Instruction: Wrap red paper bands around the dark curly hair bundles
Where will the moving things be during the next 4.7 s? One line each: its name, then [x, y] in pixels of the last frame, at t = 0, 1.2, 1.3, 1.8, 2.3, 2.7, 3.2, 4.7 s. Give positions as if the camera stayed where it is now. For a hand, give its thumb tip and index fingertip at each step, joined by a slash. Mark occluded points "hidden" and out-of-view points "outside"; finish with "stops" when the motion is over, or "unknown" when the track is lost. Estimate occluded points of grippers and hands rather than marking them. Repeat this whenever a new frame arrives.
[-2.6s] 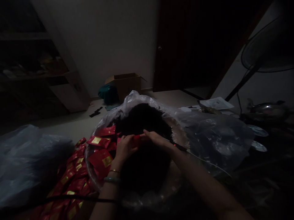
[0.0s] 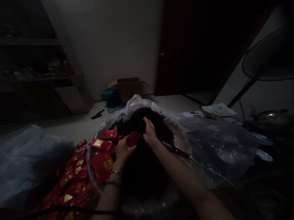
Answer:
red foil packet with gold label: [133, 139] [131, 142] [130, 142] [135, 143] [141, 143] [139, 144] [142, 157] [144, 148]
left hand: [135, 144]/[130, 136] [133, 145]/[132, 140] [134, 146]/[131, 141] [141, 148]/[136, 139] [143, 153]/[142, 147] [141, 150]/[141, 141] [143, 145]/[142, 146] [147, 150]/[146, 143]
right hand: [145, 118]/[143, 119] [131, 150]/[126, 140] [132, 148]/[126, 138] [139, 141]/[135, 142] [147, 132]/[146, 133] [142, 144]/[141, 144] [143, 140]/[143, 141] [145, 142]/[142, 135]

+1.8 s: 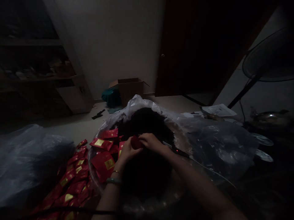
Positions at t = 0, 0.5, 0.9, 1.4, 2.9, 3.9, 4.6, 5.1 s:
red foil packet with gold label: [136, 143] [142, 142] [140, 144] [143, 157] [144, 147] [140, 146] [144, 156] [144, 155]
black corded handheld heat sealer: [175, 150] [175, 150] [175, 150] [175, 150] [175, 150] [171, 139] [153, 144] [153, 142]
left hand: [141, 148]/[137, 139] [144, 153]/[143, 146] [142, 149]/[142, 141] [144, 145]/[142, 146] [148, 149]/[147, 143] [147, 148]/[144, 146] [151, 155]/[150, 148] [152, 156]/[150, 150]
right hand: [140, 141]/[136, 142] [148, 132]/[147, 133] [143, 144]/[142, 144] [144, 139]/[144, 141] [146, 141]/[143, 135] [163, 143]/[162, 139] [147, 148]/[144, 146] [148, 148]/[145, 143]

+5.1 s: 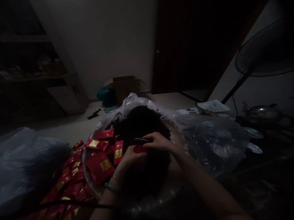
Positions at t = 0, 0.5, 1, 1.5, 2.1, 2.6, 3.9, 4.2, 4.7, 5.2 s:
red foil packet with gold label: [140, 155] [141, 157] [140, 161] [140, 162] [141, 161] [141, 161] [138, 156] [140, 154] [160, 140] hidden
red foil packet with gold label: [119, 152] [119, 152] [119, 152] [119, 152] [119, 152] [119, 152] [119, 152] [119, 152] [117, 147] [127, 140]
black corded handheld heat sealer: [147, 142] [147, 142] [145, 144] [146, 144] [146, 144] [146, 144] [161, 137] [162, 141] [165, 150] [165, 150]
left hand: [148, 154]/[146, 149] [144, 148]/[143, 143] [137, 141]/[139, 142] [137, 141]/[139, 143] [137, 142]/[139, 143] [137, 141]/[139, 143] [138, 142]/[138, 142] [139, 142]/[140, 144] [126, 149]/[122, 144] [129, 149]/[125, 138]
right hand: [143, 147]/[140, 143] [144, 145]/[141, 144] [142, 146]/[141, 147] [142, 147]/[142, 149] [142, 146]/[143, 150] [142, 147]/[143, 150] [154, 137]/[155, 135] [143, 140]/[143, 140] [157, 133]/[156, 133] [144, 137]/[142, 131]

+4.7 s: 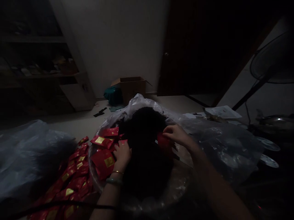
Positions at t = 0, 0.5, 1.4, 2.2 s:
red foil packet with gold label: [122, 145] [131, 139] [142, 150] [143, 151]
left hand: [130, 149]/[126, 143] [132, 148]/[129, 137] [139, 140]/[146, 144] [142, 141]/[150, 148]
right hand: [162, 135]/[161, 135] [149, 137]/[147, 132] [145, 140]/[141, 133] [147, 140]/[147, 142]

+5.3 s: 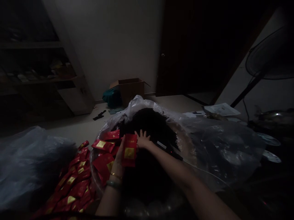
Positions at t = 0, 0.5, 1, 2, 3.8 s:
red foil packet with gold label: hidden hidden hidden [136, 153] [141, 145]
right hand: [133, 146]/[135, 133] [132, 146]/[129, 146] [142, 121]/[140, 124] [132, 134]/[131, 131] [137, 133]/[139, 135]

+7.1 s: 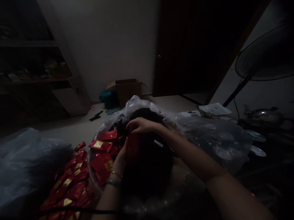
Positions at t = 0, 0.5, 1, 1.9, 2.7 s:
red foil packet with gold label: [133, 149] [134, 148] [135, 148] [136, 150] [140, 153]
right hand: [132, 133]/[126, 131] [128, 134]/[123, 127] [135, 135]/[125, 131] [136, 137]/[128, 128] [143, 141]/[144, 142]

